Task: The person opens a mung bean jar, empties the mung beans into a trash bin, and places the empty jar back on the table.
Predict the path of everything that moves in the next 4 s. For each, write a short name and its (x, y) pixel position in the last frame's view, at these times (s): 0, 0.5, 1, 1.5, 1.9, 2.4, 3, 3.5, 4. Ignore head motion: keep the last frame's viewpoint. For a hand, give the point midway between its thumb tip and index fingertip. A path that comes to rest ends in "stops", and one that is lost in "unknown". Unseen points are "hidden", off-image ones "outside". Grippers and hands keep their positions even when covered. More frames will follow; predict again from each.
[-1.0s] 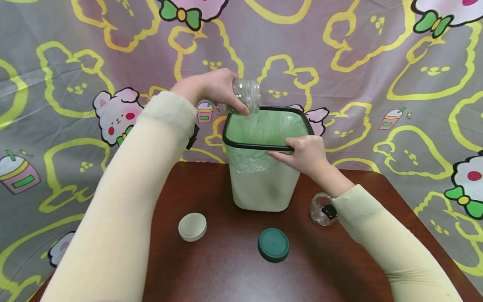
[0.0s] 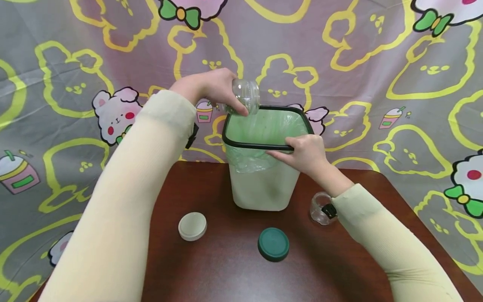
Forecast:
left hand: (243, 102) (243, 102) (246, 90) (246, 92) (246, 89) (248, 92) (246, 90) (245, 91) (243, 93)

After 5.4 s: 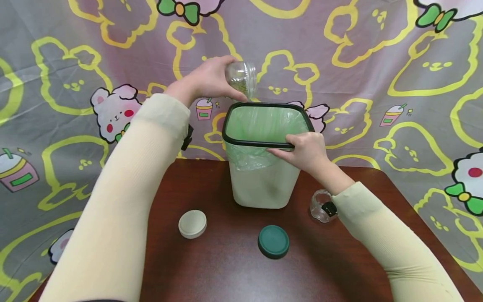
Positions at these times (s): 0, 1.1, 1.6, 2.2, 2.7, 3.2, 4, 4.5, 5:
clear plastic mung bean jar: (237, 81) (240, 80) (238, 91) (240, 85) (238, 93) (240, 82) (239, 91) (240, 88) (238, 92)
left hand: (243, 79) (246, 82) (242, 93) (246, 84) (244, 89) (244, 86) (243, 92) stops

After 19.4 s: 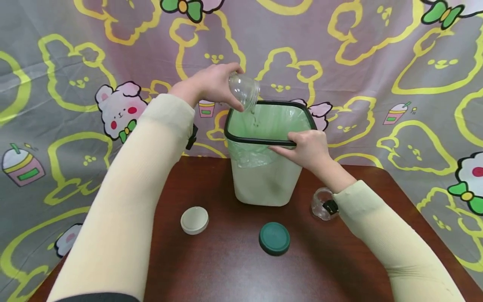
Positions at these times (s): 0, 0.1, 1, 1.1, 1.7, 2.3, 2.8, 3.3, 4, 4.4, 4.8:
clear plastic mung bean jar: (241, 90) (241, 87) (241, 83) (241, 81) (245, 80) (242, 87) (241, 90) (240, 93) (240, 93) (241, 91) (241, 88)
left hand: (243, 91) (245, 88) (245, 84) (245, 85) (248, 82) (246, 85) stops

